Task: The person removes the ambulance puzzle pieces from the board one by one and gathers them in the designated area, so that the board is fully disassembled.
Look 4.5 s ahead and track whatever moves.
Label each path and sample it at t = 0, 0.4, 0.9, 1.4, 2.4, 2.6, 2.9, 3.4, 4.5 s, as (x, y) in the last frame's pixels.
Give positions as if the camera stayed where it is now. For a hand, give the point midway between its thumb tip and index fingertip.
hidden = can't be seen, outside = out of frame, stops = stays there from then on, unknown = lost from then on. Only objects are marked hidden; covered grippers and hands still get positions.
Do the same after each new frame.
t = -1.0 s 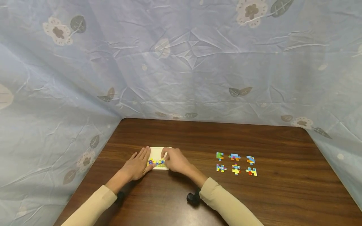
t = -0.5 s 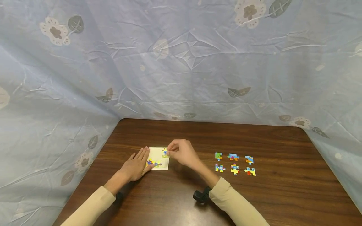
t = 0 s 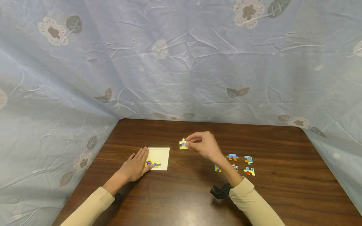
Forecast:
yellow corner puzzle piece with a blue wheel: (184, 144) (204, 148) (233, 154) (247, 174) (254, 184) (254, 184) (254, 184) (253, 185) hidden
right hand: (185, 143) (206, 147) (236, 154) (249, 172) (255, 182) (255, 182) (256, 182) (256, 182) (191, 149)

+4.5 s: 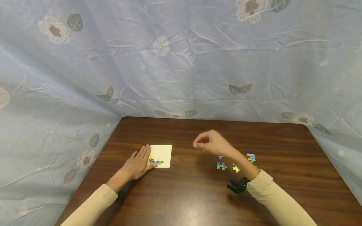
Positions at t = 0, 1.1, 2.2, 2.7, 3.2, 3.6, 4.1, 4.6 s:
yellow and blue edge puzzle piece with two side tabs: (158, 162) (157, 162) (156, 162) (156, 162) (157, 162) (168, 159) (187, 154) (209, 157)
right hand: (193, 146) (158, 160) (159, 162) (160, 163) (160, 160) (170, 157) (190, 152) (211, 155)

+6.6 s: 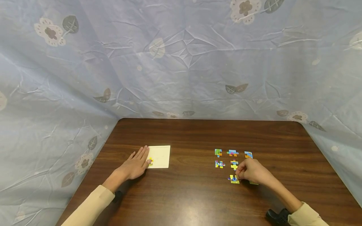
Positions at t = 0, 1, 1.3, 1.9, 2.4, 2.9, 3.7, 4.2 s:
yellow corner puzzle piece with a purple-blue patch: (150, 161) (150, 161) (150, 161) (150, 161) (150, 162) (150, 162) (150, 162) (160, 155)
right hand: (238, 176) (238, 158) (213, 143) (163, 153) (150, 162) (150, 162) (151, 159) (160, 151)

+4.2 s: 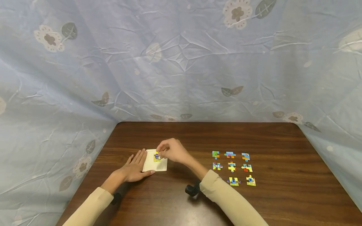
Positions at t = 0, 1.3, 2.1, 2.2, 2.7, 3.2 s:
yellow corner puzzle piece with a purple-blue patch: (157, 158) (203, 159) (217, 176) (218, 177) (219, 180) hidden
right hand: (158, 153) (204, 154) (218, 170) (219, 172) (220, 175) unknown

